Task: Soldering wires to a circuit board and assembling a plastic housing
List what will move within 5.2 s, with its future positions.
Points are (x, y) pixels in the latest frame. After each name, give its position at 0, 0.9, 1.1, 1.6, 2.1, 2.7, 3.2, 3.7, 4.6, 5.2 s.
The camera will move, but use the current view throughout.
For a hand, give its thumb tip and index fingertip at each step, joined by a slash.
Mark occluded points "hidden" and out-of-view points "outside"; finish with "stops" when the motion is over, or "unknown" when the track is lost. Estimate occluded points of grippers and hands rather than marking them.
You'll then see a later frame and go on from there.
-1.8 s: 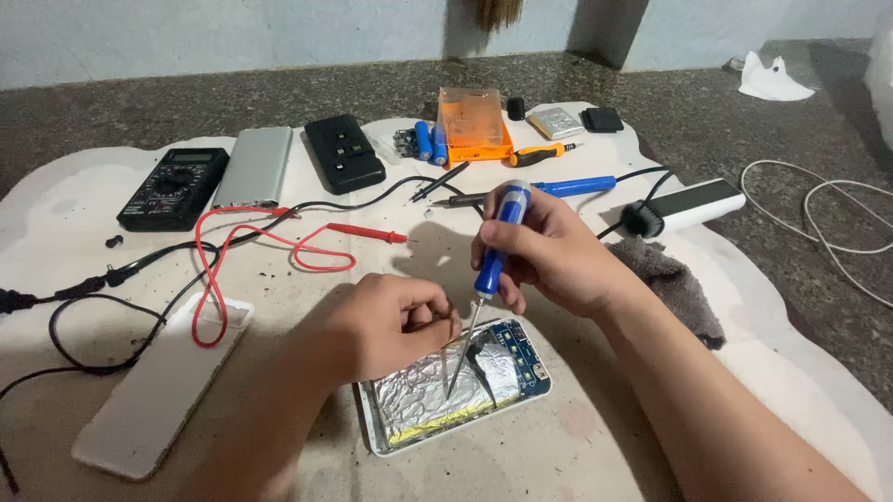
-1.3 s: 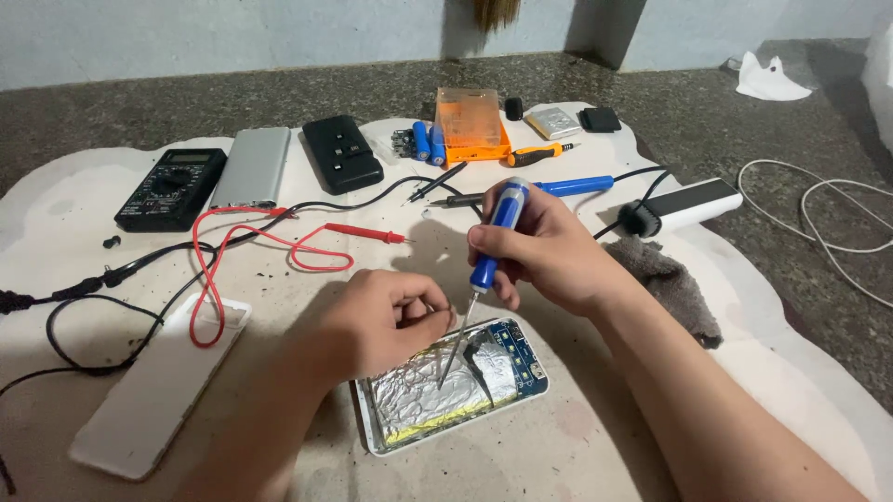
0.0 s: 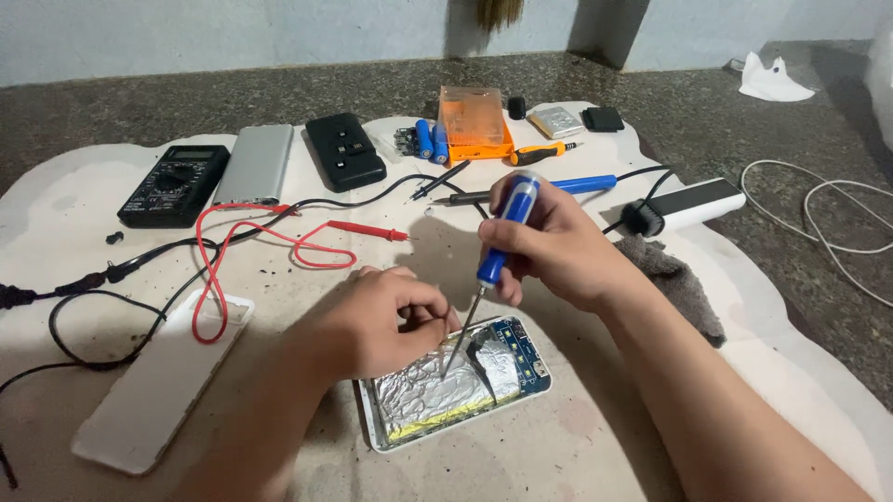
blue-handled screwdriver: (493, 262) (497, 262) (497, 261) (497, 259) (493, 259) (490, 256) (503, 236) (571, 151) (487, 225) (487, 225)
blue soldering iron: (544, 190) (544, 190) (544, 190) (544, 190) (544, 190) (544, 190) (544, 190) (544, 190) (528, 196) (538, 162)
left hand: (433, 330)/(438, 335) (438, 333)/(444, 332) (439, 333)/(445, 334) (439, 334)/(445, 333) (441, 331)/(456, 332) (445, 332)/(452, 337) (442, 325)/(447, 330) (465, 427)/(453, 341) (443, 415)/(491, 356) (421, 319)/(449, 307)
right hand: (478, 231)/(489, 214) (484, 230)/(495, 217) (483, 230)/(494, 215) (487, 227)/(496, 210) (483, 232)/(498, 217) (480, 232)/(493, 220) (503, 218)/(510, 214) (612, 137)/(598, 156) (555, 208)/(567, 174) (577, 153)/(622, 122)

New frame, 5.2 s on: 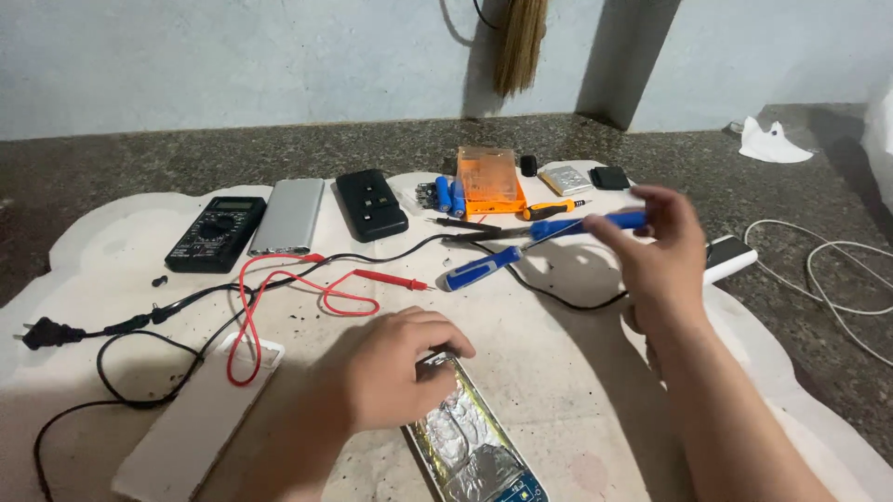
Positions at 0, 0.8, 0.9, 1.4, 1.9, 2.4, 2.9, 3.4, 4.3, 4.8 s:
blue soldering iron: (551, 229) (594, 251) (576, 255) (554, 245) (547, 246) (543, 274) (546, 280) (547, 281) (553, 281) (555, 280)
left hand: (444, 371)/(468, 359) (427, 285)/(464, 299) (451, 307)/(479, 320) (469, 311)/(469, 343) (445, 310)/(459, 338) (422, 384)/(422, 373) (441, 366)/(443, 360) stops
right hand: (587, 220)/(627, 193) (650, 190)/(700, 194) (630, 196)/(676, 196) (629, 195)/(635, 196) (579, 209)/(565, 211) (559, 234)/(575, 218) (555, 241)/(571, 220) (553, 241)/(567, 219) (562, 238)/(579, 218) (562, 239)/(579, 217)

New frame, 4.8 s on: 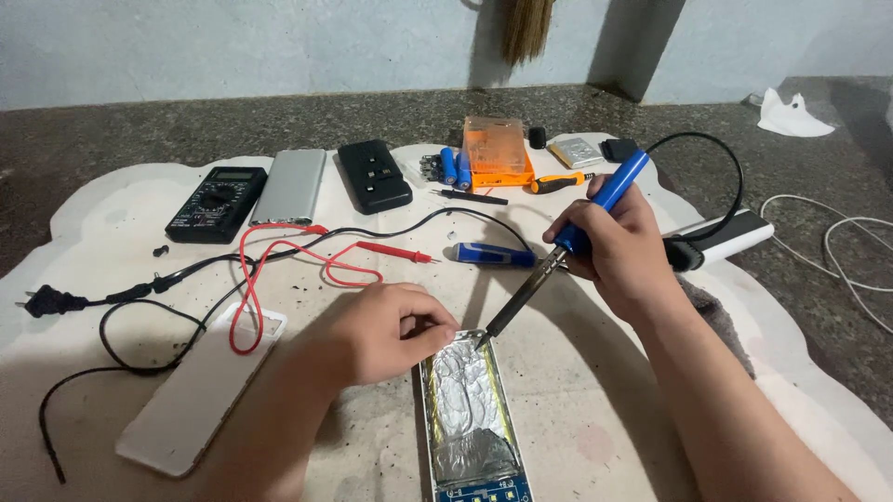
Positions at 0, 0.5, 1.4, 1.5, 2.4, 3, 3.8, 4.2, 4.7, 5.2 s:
left hand: (442, 333)/(446, 337) (434, 337)/(443, 338) (424, 336)/(442, 338) (423, 337)/(443, 339) (429, 343)/(440, 340) (434, 344)/(443, 337) (442, 342)/(456, 334) stops

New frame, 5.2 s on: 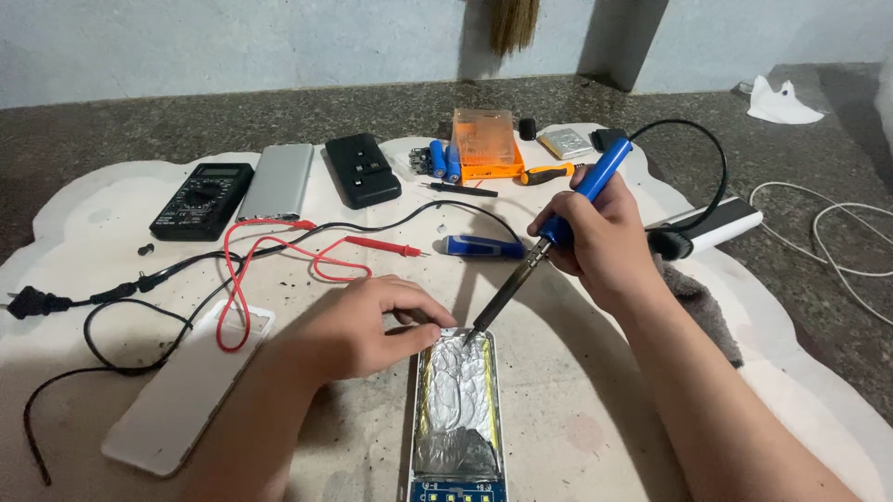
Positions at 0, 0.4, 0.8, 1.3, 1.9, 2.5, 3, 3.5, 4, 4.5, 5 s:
blue soldering iron: (547, 241) (547, 242) (546, 241) (536, 246) (536, 245) (537, 245) (537, 244) (539, 244) (539, 243) (533, 248) (524, 257)
left hand: (434, 333)/(447, 327) (418, 340)/(446, 329) (412, 345)/(444, 330) (425, 338)/(451, 325) (441, 342)/(450, 324) stops
right hand: (555, 202)/(569, 179) (556, 201)/(571, 179) (557, 200)/(572, 179) (544, 203)/(560, 183) (543, 204)/(560, 183) (545, 204)/(562, 182) (544, 202)/(560, 181) (547, 203)/(564, 182) (547, 203)/(564, 180) (541, 202)/(557, 183) (530, 213)/(545, 187)

